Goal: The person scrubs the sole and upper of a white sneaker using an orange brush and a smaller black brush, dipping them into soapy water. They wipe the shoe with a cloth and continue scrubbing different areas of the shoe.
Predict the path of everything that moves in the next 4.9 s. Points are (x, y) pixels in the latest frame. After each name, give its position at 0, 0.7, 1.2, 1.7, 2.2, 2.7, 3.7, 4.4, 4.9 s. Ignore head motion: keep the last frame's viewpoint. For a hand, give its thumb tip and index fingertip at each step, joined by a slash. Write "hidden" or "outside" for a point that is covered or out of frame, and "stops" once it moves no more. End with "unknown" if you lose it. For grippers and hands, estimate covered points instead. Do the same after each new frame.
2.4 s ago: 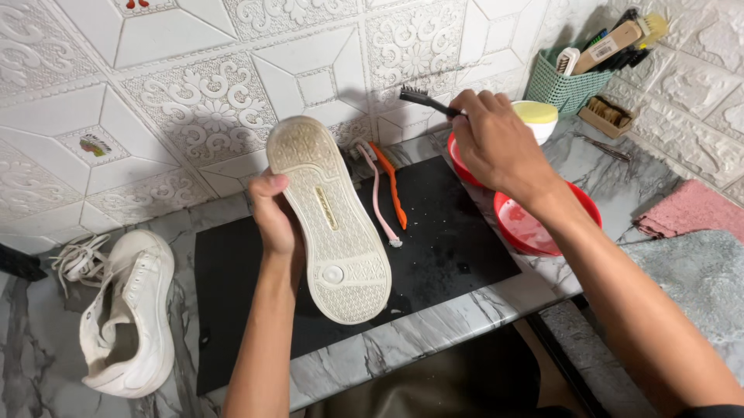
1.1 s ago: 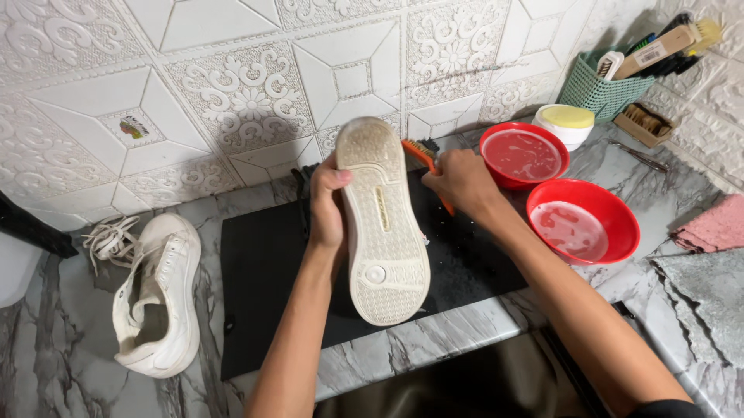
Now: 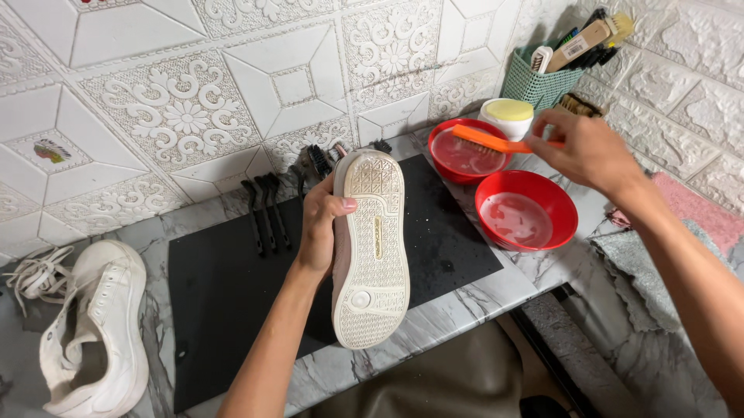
white sneaker: (371, 248) (371, 249) (371, 251) (372, 271) (371, 271) (369, 275) (380, 276) (381, 275) (374, 275)
orange brush: (507, 144) (551, 208) (565, 184) (489, 151) (459, 179) (460, 184) (469, 128) (469, 138) (455, 163)
left hand: (353, 208)/(375, 173) (351, 209)/(372, 168) (353, 213)/(378, 173) (389, 229)/(402, 211) (387, 228)/(398, 209) (393, 230)/(391, 222) (389, 228)/(397, 218) (391, 229)/(405, 206) (391, 228)/(402, 212)
right hand: (526, 146)/(537, 150) (575, 214)/(588, 216) (596, 197)/(596, 181) (468, 130)/(488, 166) (431, 164)/(463, 188) (430, 159)/(463, 195) (454, 107)/(472, 140) (447, 124)/(467, 156) (430, 147)/(455, 177)

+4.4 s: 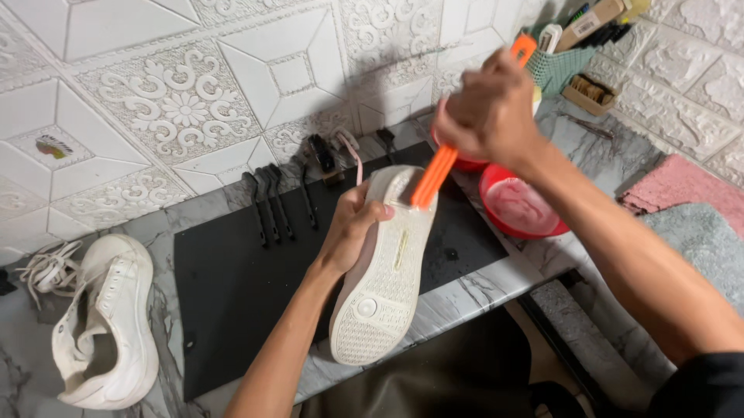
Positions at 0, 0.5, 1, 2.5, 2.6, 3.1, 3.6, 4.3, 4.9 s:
orange brush: (472, 122) (458, 149) (454, 163) (494, 121) (458, 194) (503, 105) (525, 116) (529, 129) (573, 191)
left hand: (393, 218)/(408, 194) (393, 217)/(404, 201) (388, 215)/(398, 199) (380, 211)/(399, 195) (384, 215)/(398, 189) (381, 217)/(403, 183) (372, 207)/(388, 181) (355, 183)/(391, 179) (351, 186)/(376, 186)
right hand: (449, 108)/(471, 141) (432, 132)/(458, 163) (420, 139)/(455, 176) (481, 96)/(498, 135) (436, 171)/(455, 206) (493, 77)/(501, 123) (529, 135)/(522, 118) (534, 147)/(536, 138) (586, 215)/(583, 195)

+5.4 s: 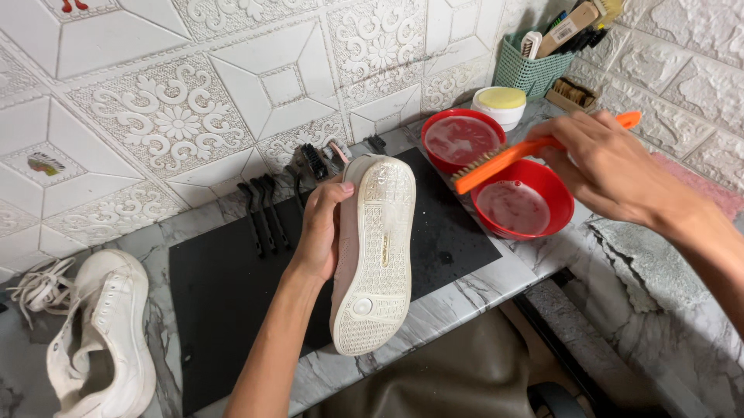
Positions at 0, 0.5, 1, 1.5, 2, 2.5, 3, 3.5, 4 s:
orange brush: (544, 144) (418, 115) (423, 95) (431, 100) (439, 91) (432, 93) (435, 106) (434, 118) (426, 124)
left hand: (353, 193)/(370, 198) (349, 188)/(358, 203) (354, 190)/(356, 205) (351, 193)/(359, 204) (353, 189)/(337, 210) (349, 189)/(344, 206) (345, 190)/(360, 193) (347, 189)/(354, 196) (345, 187)/(347, 208)
right hand: (547, 161)/(533, 150) (399, 103)/(416, 135) (401, 72)/(418, 112) (413, 77)/(431, 114) (417, 58)/(445, 103) (410, 68)/(431, 104) (410, 85)/(434, 125) (414, 97)/(433, 133) (405, 106)/(426, 140)

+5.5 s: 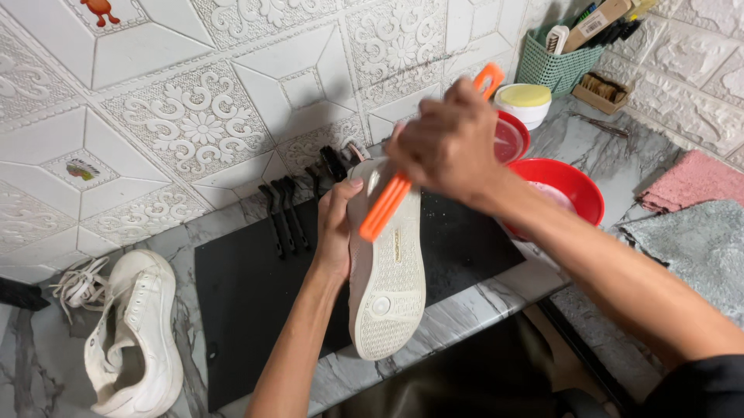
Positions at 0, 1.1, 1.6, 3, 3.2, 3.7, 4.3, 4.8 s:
orange brush: (430, 152) (455, 104) (443, 124) (457, 141) (469, 115) (472, 142) (484, 125) (441, 182)
left hand: (360, 190)/(353, 213) (359, 189)/(351, 209) (354, 190)/(369, 200) stops
right hand: (403, 135)/(423, 170) (441, 80)/(452, 122) (428, 100)/(439, 141) (438, 118)/(457, 152) (451, 93)/(472, 133) (451, 119)/(474, 159) (465, 104)/(484, 140) (418, 159)/(437, 194)

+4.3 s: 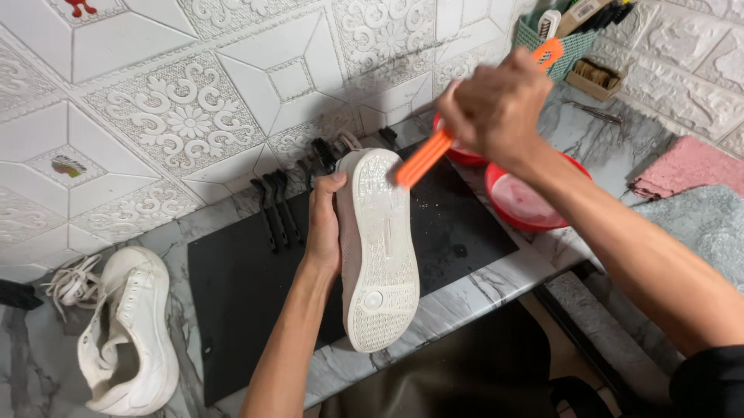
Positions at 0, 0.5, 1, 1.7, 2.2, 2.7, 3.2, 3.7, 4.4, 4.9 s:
white sneaker: (378, 248) (376, 250) (359, 242) (354, 244) (356, 244) (365, 244) (360, 246) (365, 242) (365, 243) (359, 230)
orange brush: (477, 114) (432, 172) (394, 114) (351, 171) stops
grey cloth: (693, 237) (693, 237) (693, 237) (693, 237) (688, 243) (648, 243) (350, 179) (478, 147) (437, 207) (378, 293)
left hand: (349, 180)/(362, 192) (344, 183)/(364, 188) (310, 183)/(331, 181) (304, 185)/(325, 178) (305, 185)/(325, 195) (319, 184)/(349, 163) (320, 170)/(342, 170) (324, 178)/(348, 180) (323, 179)/(347, 179) (311, 177)/(350, 159)
right hand: (456, 92)/(477, 129) (409, 149)/(430, 185) (405, 132)/(405, 125) (452, 180)/(457, 164) (706, 250)/outside (660, 261)/(660, 251) (351, 215)/(335, 186) (494, 146)/(498, 197) (438, 218)/(467, 241) (390, 343)/(374, 318)

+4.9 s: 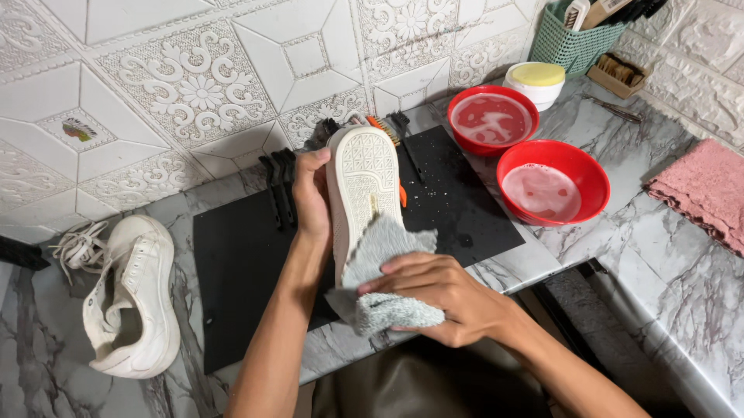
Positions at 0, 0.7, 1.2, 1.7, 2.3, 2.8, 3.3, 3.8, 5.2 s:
white sneaker: (366, 215) (369, 225) (362, 223) (247, 213) (236, 216) (299, 211) (355, 218) (384, 233) (387, 232)
small black brush: (292, 180) (292, 180) (292, 180) (292, 180) (285, 180) (389, 102) (549, 119) (560, 123) (420, 129)
grey cloth: (384, 276) (632, 224) stops
left hand: (322, 159)/(361, 144) (346, 164)/(366, 155) (338, 164)/(351, 161) (189, 158)/(216, 129) (170, 157)/(200, 136) (244, 144)/(278, 143) (309, 154)/(339, 162) (357, 171)/(376, 180) (360, 182)/(382, 167)
right hand: (391, 328)/(377, 302) (597, 224)/(636, 180) (411, 168)/(417, 165) (360, 174)/(361, 170) (296, 195)/(311, 196) (441, 103)/(439, 105) (571, 124)/(573, 122) (576, 137)/(579, 132) (413, 177)/(436, 142)

